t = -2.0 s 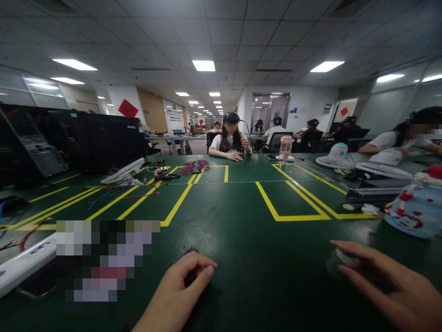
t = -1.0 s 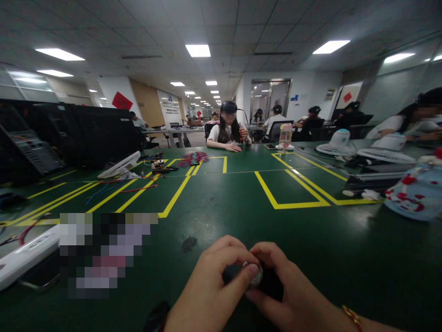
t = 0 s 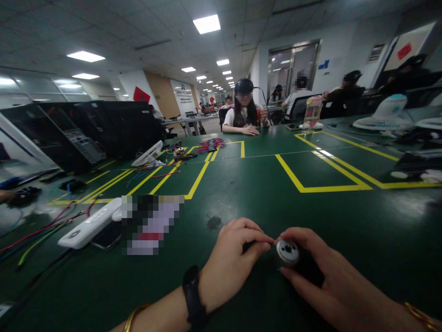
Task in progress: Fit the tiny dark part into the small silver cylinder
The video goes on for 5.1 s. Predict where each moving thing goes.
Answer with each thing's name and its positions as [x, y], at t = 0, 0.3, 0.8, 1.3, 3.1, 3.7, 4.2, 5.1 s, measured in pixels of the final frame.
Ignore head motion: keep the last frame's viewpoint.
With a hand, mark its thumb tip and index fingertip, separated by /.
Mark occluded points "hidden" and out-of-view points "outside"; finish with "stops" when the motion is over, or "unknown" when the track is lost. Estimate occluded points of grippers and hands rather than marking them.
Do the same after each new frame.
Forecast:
small silver cylinder: [287, 254] [288, 257] [348, 235] outside outside stops
tiny dark part: [280, 250] [277, 252] [273, 256] [273, 256] [273, 256] hidden hidden hidden
left hand: [270, 246]/[278, 245] [273, 257]/[281, 256] [240, 221]/[248, 211] [231, 221]/[236, 216] [233, 223]/[239, 222] stops
right hand: [288, 269]/[279, 242] [289, 271]/[277, 238] [344, 242]/[338, 213] [414, 232]/[433, 198] [386, 234]/[376, 202] [398, 192]/[386, 188] outside outside

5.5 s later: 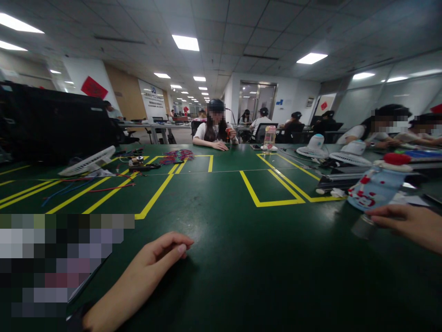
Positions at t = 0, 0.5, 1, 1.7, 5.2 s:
small silver cylinder: [363, 226] [295, 226] [238, 266] [241, 267] [357, 232]
left hand: [187, 244]/[194, 245] [192, 244]/[197, 247] [201, 254]/[208, 249] [223, 260]/[230, 261] [175, 243]/[180, 243]
right hand: [372, 215]/[371, 216] [308, 228]/[296, 212] [244, 294]/[236, 249] [244, 293]/[238, 259] [355, 215]/[357, 210]

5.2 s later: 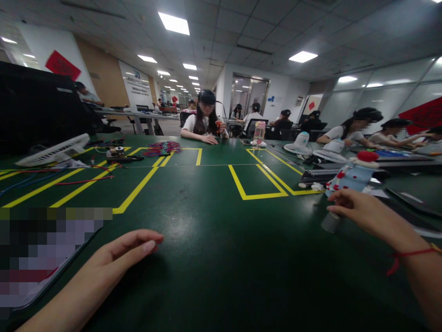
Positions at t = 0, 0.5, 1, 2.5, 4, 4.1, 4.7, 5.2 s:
small silver cylinder: [331, 221] [331, 221] [319, 210] [221, 265] [332, 223] stops
right hand: [330, 206]/[332, 202] [331, 208]/[335, 205] [318, 210]/[317, 201] [222, 290]/[213, 253] [328, 205]/[328, 205] [340, 207]/[342, 210] [340, 210]/[339, 213] [335, 217]/[336, 208]

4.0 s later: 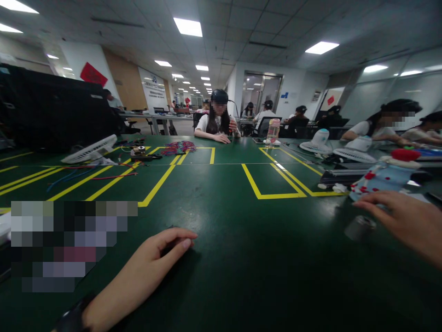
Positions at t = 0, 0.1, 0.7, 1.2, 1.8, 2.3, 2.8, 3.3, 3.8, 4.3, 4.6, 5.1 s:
small silver cylinder: [360, 228] [360, 228] [360, 228] [355, 227] [246, 253] [240, 256] [276, 244] [348, 228] stops
tiny dark part: hidden hidden hidden hidden [249, 249] [240, 239] [215, 262] [211, 263] stops
left hand: [191, 240]/[197, 237] [191, 240]/[198, 237] [193, 243]/[198, 244] [194, 243]/[199, 245] [202, 250]/[209, 245] [235, 240]/[240, 244] [210, 259]/[218, 252] [208, 249]/[214, 241] [197, 249]/[201, 232] [194, 242]/[201, 230] [195, 241]/[201, 230] [197, 243]/[202, 235]
right hand: [355, 208]/[354, 208] [369, 210]/[371, 214] [370, 214]/[368, 217] [363, 221]/[363, 212] [248, 273]/[243, 242] [239, 279]/[237, 245] [275, 257]/[272, 225] [339, 234]/[343, 215] [287, 257]/[278, 234] [330, 219]/[328, 215] [364, 219]/[362, 219] [346, 233]/[343, 213]

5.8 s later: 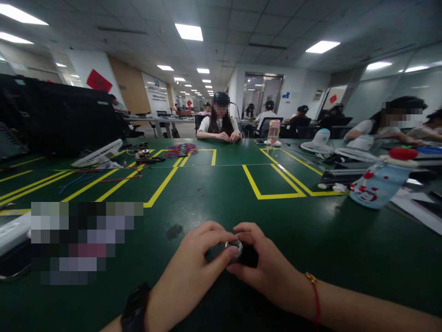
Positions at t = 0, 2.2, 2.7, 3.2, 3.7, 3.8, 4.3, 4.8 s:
small silver cylinder: [234, 251] [373, 209] [271, 238] [290, 231] [333, 217] stops
left hand: [236, 247]/[246, 243] [204, 263]/[214, 249] [203, 261]/[211, 257] [201, 257]/[207, 256] [201, 256]/[208, 254] [201, 256]/[209, 254] [191, 258]/[203, 236] [196, 258]/[208, 244]
right hand: [233, 272]/[233, 231] [344, 206]/[351, 198] [269, 248]/[266, 225] [286, 237]/[283, 220] [318, 219]/[330, 202] [301, 223]/[307, 197] [204, 264]/[204, 263] [347, 199]/[350, 198]

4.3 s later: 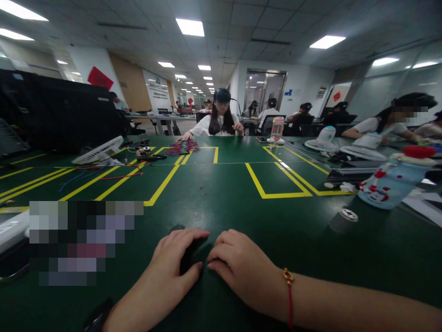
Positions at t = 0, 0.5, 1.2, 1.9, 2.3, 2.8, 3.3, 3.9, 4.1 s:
small silver cylinder: [343, 221] [343, 221] [343, 221] [243, 247] [240, 251] [245, 257] [364, 222] stops
tiny dark part: hidden hidden hidden [246, 241] [240, 246] [234, 252] [228, 257] hidden hidden
left hand: [194, 261]/[207, 237] [199, 261]/[212, 245] [199, 263]/[211, 249] [203, 260]/[212, 249] [245, 252]/[251, 250] [227, 262]/[237, 252] [191, 245]/[196, 223] [193, 248]/[199, 228] [195, 247]/[200, 229]
right hand: [209, 267]/[208, 266] [359, 199]/[361, 198] [352, 212]/[342, 210] [247, 262]/[234, 234] [242, 271]/[236, 233] [250, 272]/[241, 243] [356, 223]/[359, 210] [230, 263]/[226, 261] [298, 222]/[292, 221]

